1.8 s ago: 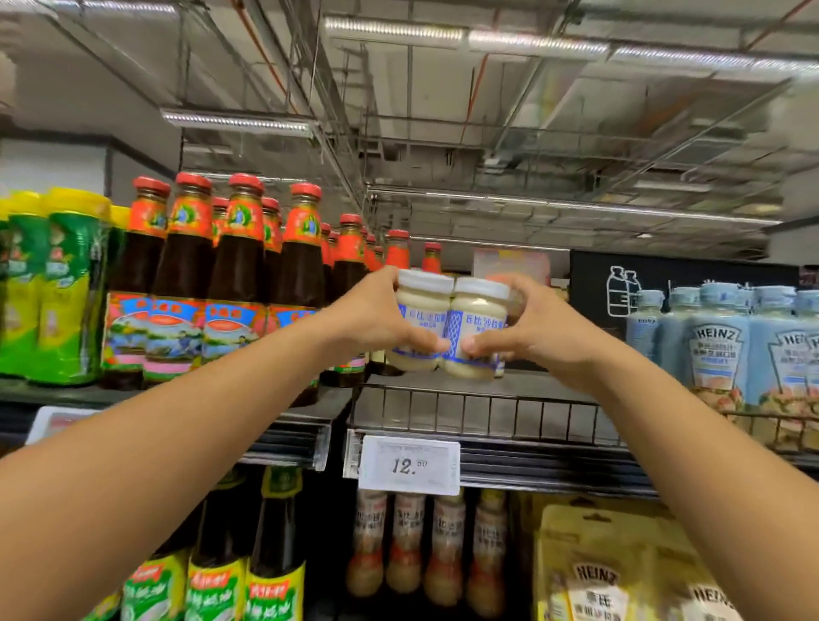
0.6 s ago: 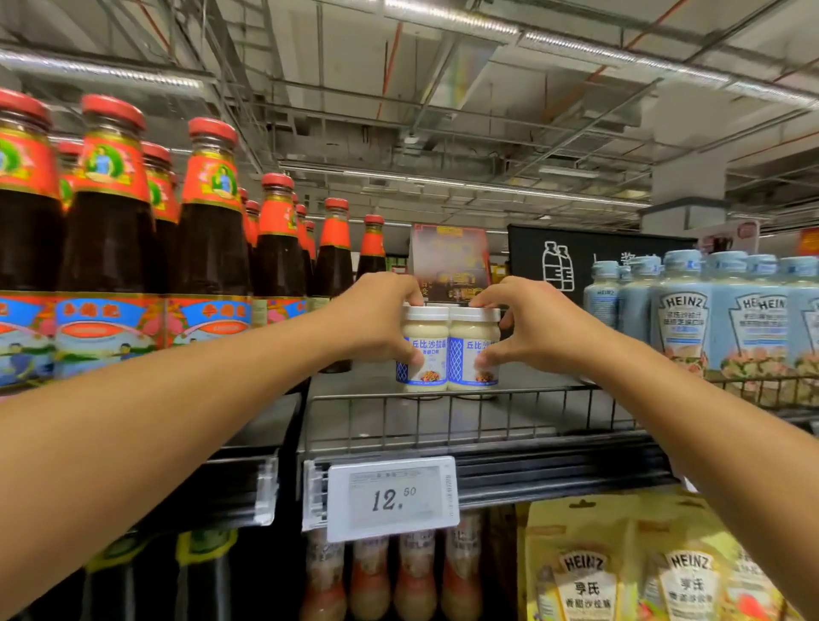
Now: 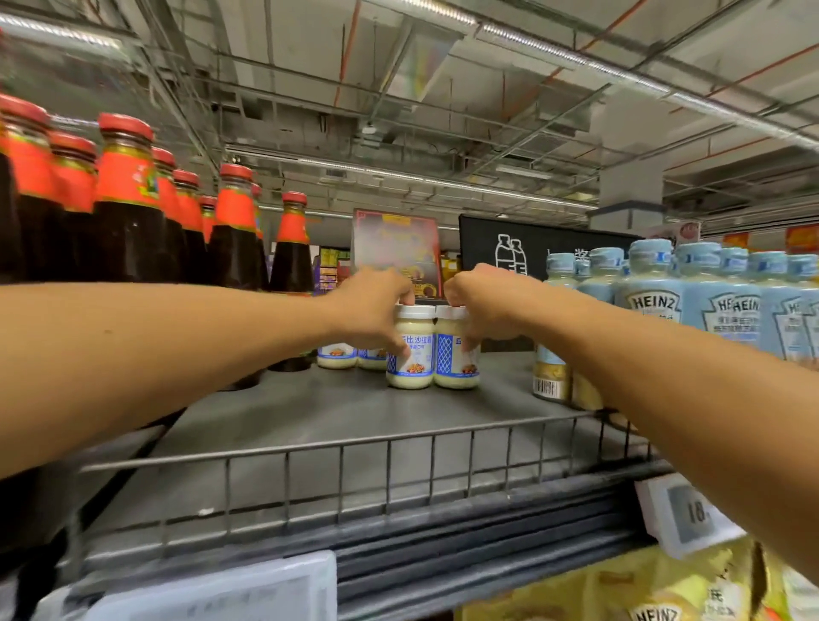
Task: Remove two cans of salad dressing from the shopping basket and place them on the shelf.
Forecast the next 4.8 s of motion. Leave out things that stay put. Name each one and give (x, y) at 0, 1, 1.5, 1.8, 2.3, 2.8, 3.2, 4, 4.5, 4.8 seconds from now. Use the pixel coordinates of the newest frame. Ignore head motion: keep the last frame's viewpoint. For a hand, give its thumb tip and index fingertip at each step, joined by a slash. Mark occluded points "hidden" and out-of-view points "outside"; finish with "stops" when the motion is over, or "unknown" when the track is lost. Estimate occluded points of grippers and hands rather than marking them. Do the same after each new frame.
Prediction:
white-lidded salad dressing jar with blue label: (411, 347) (411, 336) (408, 335) (407, 336) (405, 331) (405, 331) (405, 331) (405, 331) hidden hidden
white-lidded salad dressing jar with blue label: (457, 347) (447, 336) (440, 335) (440, 335) (441, 337) (437, 332) (442, 332) (442, 332) hidden hidden
left hand: (413, 357)/(408, 305) (401, 332)/(411, 297) (365, 345)/(359, 304) unknown
right hand: (463, 348)/(460, 311) (451, 336)/(432, 301) (429, 329)/(415, 292) (414, 332)/(408, 301) (414, 327)/(408, 291) (435, 332)/(432, 304) (425, 263)/(444, 250) outside unknown

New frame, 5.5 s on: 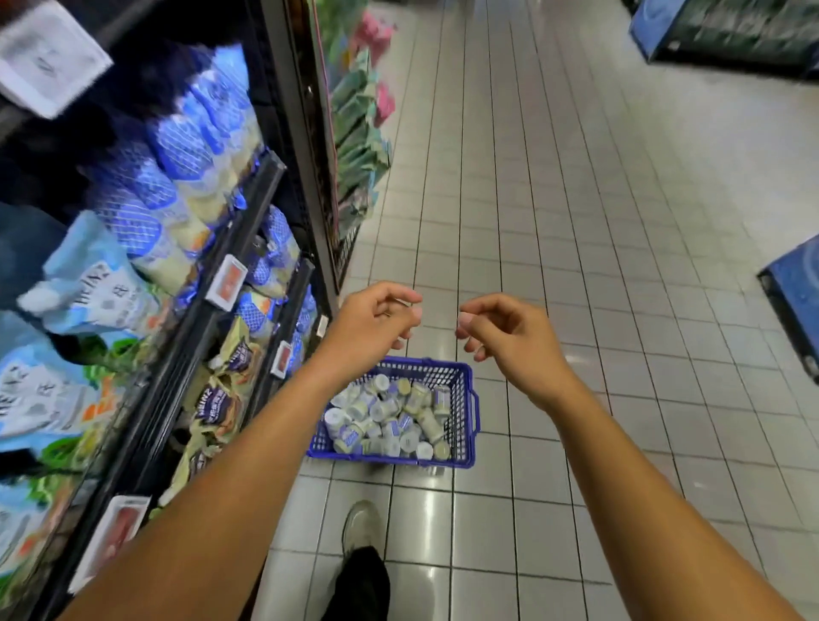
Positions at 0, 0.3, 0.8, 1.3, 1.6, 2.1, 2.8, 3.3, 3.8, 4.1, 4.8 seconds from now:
white-lidded salad dressing jar with blue label: hidden hidden (387, 400) (387, 400) (388, 400) (385, 400) (397, 396) (403, 380) (413, 368) (418, 374) outside
white-lidded salad dressing jar with blue label: hidden hidden (408, 430) (408, 430) (407, 433) (407, 424) (417, 409) (423, 392) (439, 380) (449, 372) outside
left hand: (415, 311)/(420, 299) (402, 338)/(407, 331) (377, 411)/(379, 407) (389, 417)/(375, 399) (382, 422)/(371, 400) (392, 411)/(378, 401) (391, 389)/(396, 392) (405, 384)/(407, 383) (407, 372)/(412, 371) (414, 384)/(415, 371) outside
right hand: (462, 318)/(460, 315) (455, 347)/(452, 349) (435, 413)/(433, 411) (411, 450)/(411, 425) (415, 449)/(405, 426) (403, 439)/(407, 420) (417, 401)/(410, 405) (425, 389)/(423, 388) (444, 385)/(437, 371) (449, 375)/(439, 366) outside/(196, 611)

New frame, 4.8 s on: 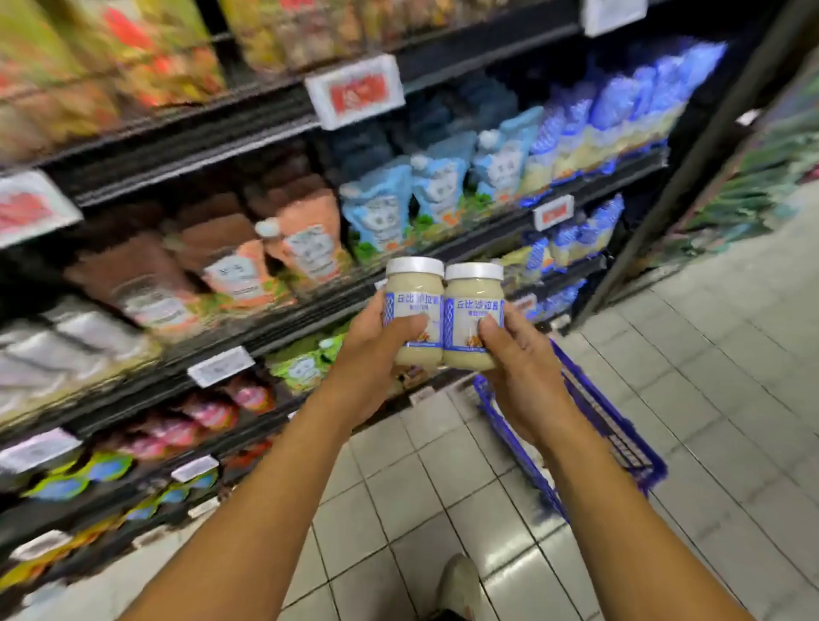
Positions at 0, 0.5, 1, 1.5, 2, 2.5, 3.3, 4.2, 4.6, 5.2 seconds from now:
white-lidded salad dressing jar with blue label: (413, 311) outside hidden hidden hidden hidden hidden outside outside outside
white-lidded salad dressing jar with blue label: (472, 316) outside hidden hidden hidden hidden hidden outside outside outside
left hand: (424, 323)/(427, 295) outside unknown
right hand: (476, 316)/(464, 297) outside unknown

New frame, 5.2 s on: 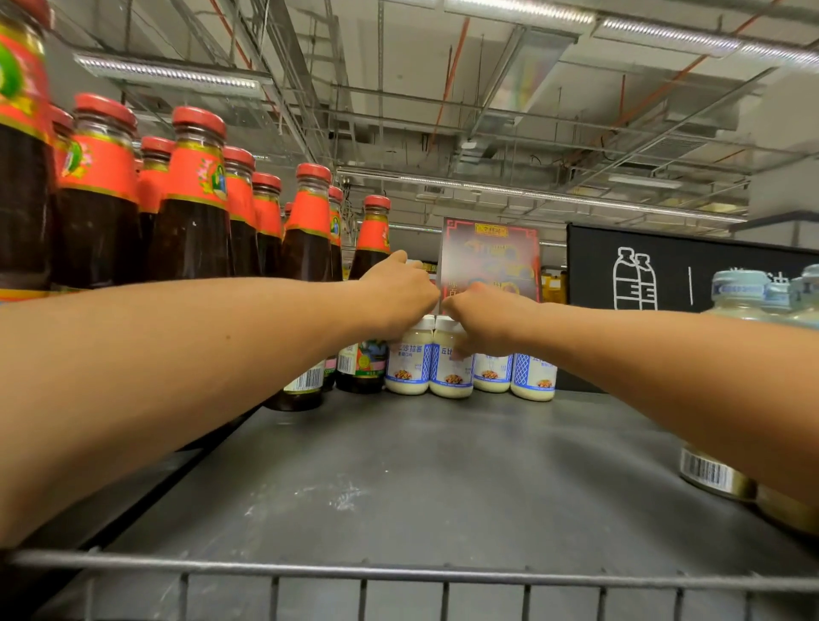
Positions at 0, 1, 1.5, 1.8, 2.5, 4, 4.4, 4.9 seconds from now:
white-lidded salad dressing jar with blue label: (408, 356) (401, 371) (401, 371) hidden hidden hidden hidden hidden
left hand: (400, 324)/(409, 309) (534, 240)/(535, 238) unknown
right hand: (451, 354)/(454, 322) (515, 310)/(544, 287) unknown

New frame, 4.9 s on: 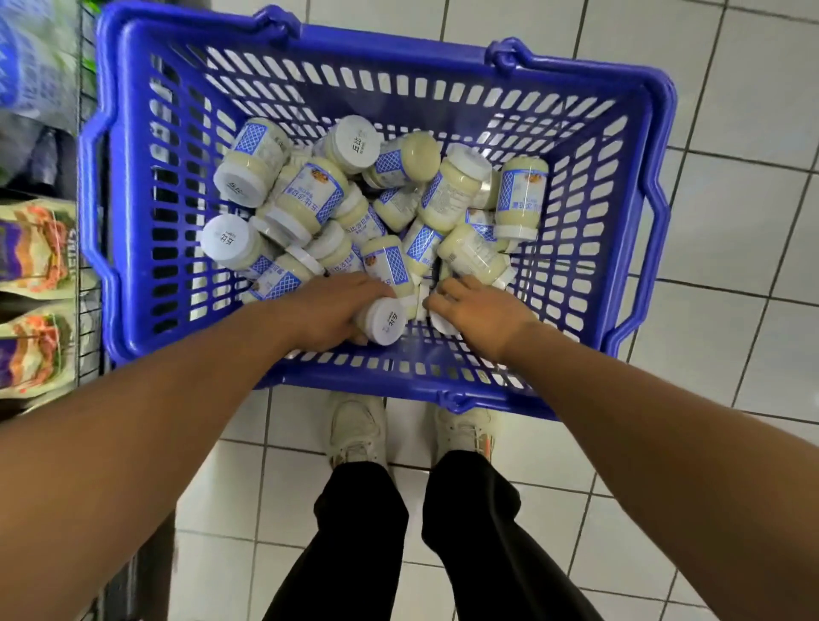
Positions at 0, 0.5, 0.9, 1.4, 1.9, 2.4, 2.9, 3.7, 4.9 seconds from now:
white-lidded salad dressing jar with blue label: (376, 319) (368, 297) (364, 280) (365, 258) (286, 197) hidden hidden hidden hidden
white-lidded salad dressing jar with blue label: (444, 316) (450, 307) (445, 324) (466, 290) hidden hidden hidden hidden hidden
left hand: (368, 342)/(394, 298) (380, 274)/(383, 261) (362, 240)/(381, 248) (350, 231)/(380, 224) (325, 165)/(350, 109) unknown
right hand: (468, 318)/(424, 292) (452, 328)/(440, 276) (468, 288)/(439, 253) (478, 284)/(437, 248) (482, 345)/(587, 44) unknown

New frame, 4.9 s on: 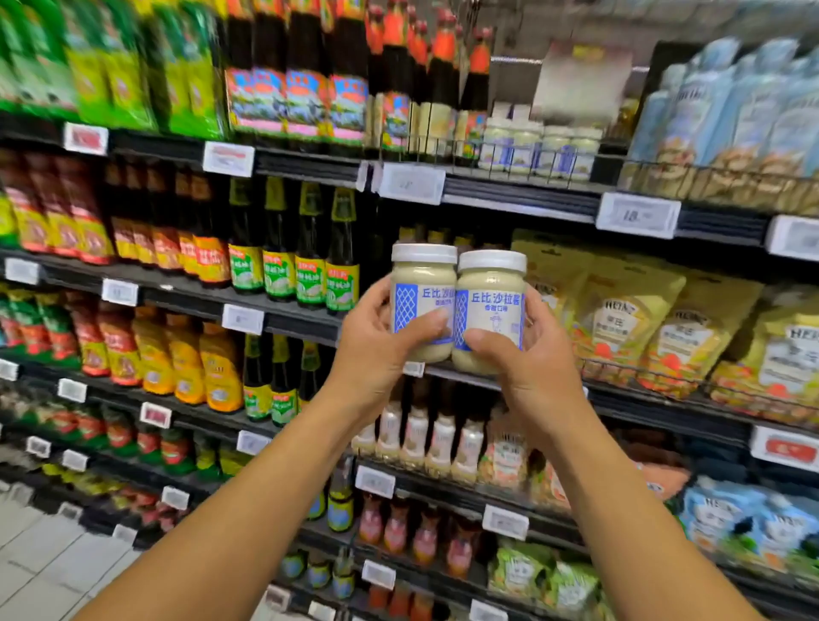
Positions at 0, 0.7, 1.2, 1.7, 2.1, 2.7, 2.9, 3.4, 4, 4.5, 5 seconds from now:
white-lidded salad dressing jar with blue label: (422, 302) (489, 48) (504, 72) (484, 144) (483, 146) (498, 149) (510, 151) (532, 156) (546, 159) stops
white-lidded salad dressing jar with blue label: (489, 311) (556, 46) (550, 80) (522, 153) (520, 150) (531, 149) (543, 154) (561, 159) (575, 162) stops
left hand: (447, 318)/(428, 291) (516, 65)/(506, 48) (518, 98)/(507, 38) (485, 167)/(499, 125) (477, 165)/(500, 99) (497, 146)/(509, 111) (509, 150)/(520, 119) (533, 152)/(540, 128) (548, 156)/(560, 129) (544, 156)/(556, 131) (545, 146)/(559, 126)
right hand: (467, 332)/(484, 284) (538, 71)/(540, 33) (530, 105)/(551, 65) (515, 172)/(529, 125) (512, 165)/(531, 103) (528, 148)/(533, 116) (541, 150)/(546, 120) (564, 156)/(568, 129) (577, 155)/(563, 125) (580, 150)/(576, 133) (573, 155)/(571, 134)

